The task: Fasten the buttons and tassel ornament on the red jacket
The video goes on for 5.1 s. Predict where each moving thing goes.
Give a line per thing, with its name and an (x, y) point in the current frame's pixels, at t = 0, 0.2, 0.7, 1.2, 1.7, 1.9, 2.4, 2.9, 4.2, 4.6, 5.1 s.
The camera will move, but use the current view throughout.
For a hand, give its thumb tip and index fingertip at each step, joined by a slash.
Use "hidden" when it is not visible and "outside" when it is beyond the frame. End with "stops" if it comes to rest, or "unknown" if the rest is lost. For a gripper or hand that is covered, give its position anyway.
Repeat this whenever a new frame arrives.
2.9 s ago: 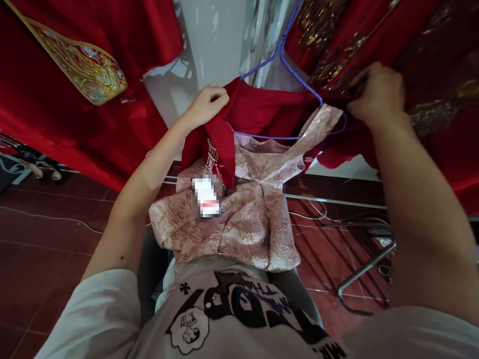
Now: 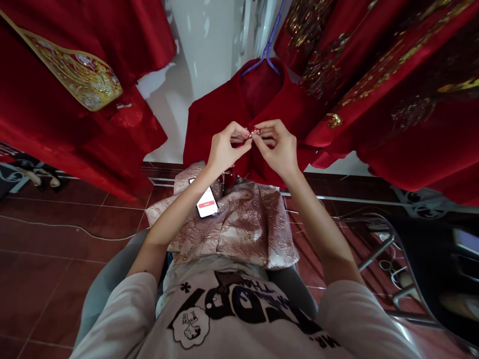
left hand: (249, 141)/(248, 137) (249, 142)/(249, 139) (251, 144)/(253, 138) (219, 154)/(221, 148) (225, 159)/(228, 152) (223, 158)/(226, 151) (225, 160)/(228, 152) (227, 158)/(229, 152) (224, 158)/(227, 154) stops
right hand: (250, 137)/(255, 130) (250, 139)/(257, 129) (248, 142)/(257, 122) (268, 166)/(281, 150) (257, 177)/(268, 157) (238, 168)/(248, 152) (230, 154)/(238, 145) (227, 156)/(236, 147) stops

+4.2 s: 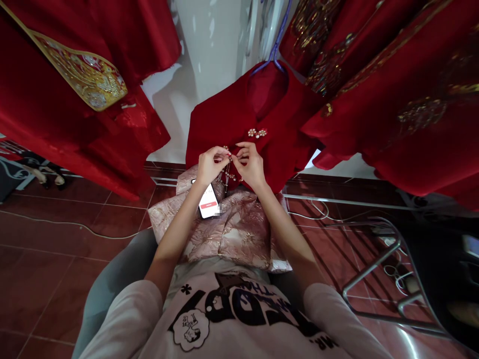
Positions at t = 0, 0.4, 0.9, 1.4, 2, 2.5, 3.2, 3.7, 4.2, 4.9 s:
left hand: (227, 158)/(230, 154) (227, 160)/(229, 157) (229, 161)/(230, 157) (228, 155)/(228, 156) (239, 178)/(232, 170) (244, 183)/(238, 173) (245, 184)/(238, 173) unknown
right hand: (232, 156)/(238, 146) (233, 156)/(237, 146) (234, 157)/(239, 149) (232, 154)/(237, 147) (249, 173)/(249, 172) (245, 179)/(250, 176) (246, 179)/(252, 174) (246, 178)/(253, 174) (246, 177)/(252, 174) (241, 178)/(245, 176)

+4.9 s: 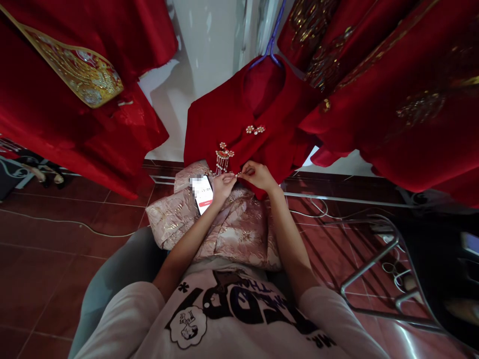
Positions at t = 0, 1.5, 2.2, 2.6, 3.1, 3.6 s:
left hand: (236, 177)/(235, 176) (237, 183)/(236, 176) (236, 184)/(236, 179) (236, 181)/(236, 179) (237, 179)/(235, 179) (226, 152)/(228, 152)
right hand: (238, 176)/(243, 173) (247, 175)/(250, 172) (247, 177)/(247, 173) (246, 177)/(245, 173) (240, 179)/(244, 174) (247, 183)/(250, 177)

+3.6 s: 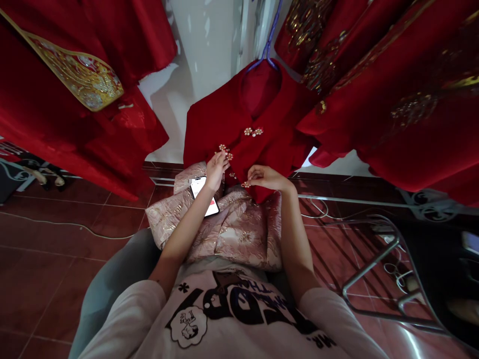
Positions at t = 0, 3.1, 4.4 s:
red jacket with ornate clasps: (249, 122) (199, 153) (199, 153)
pink brocade dress: (231, 225) (236, 210) (237, 214)
left hand: (225, 154)/(227, 154) (195, 152)/(190, 153) (244, 153)/(240, 160)

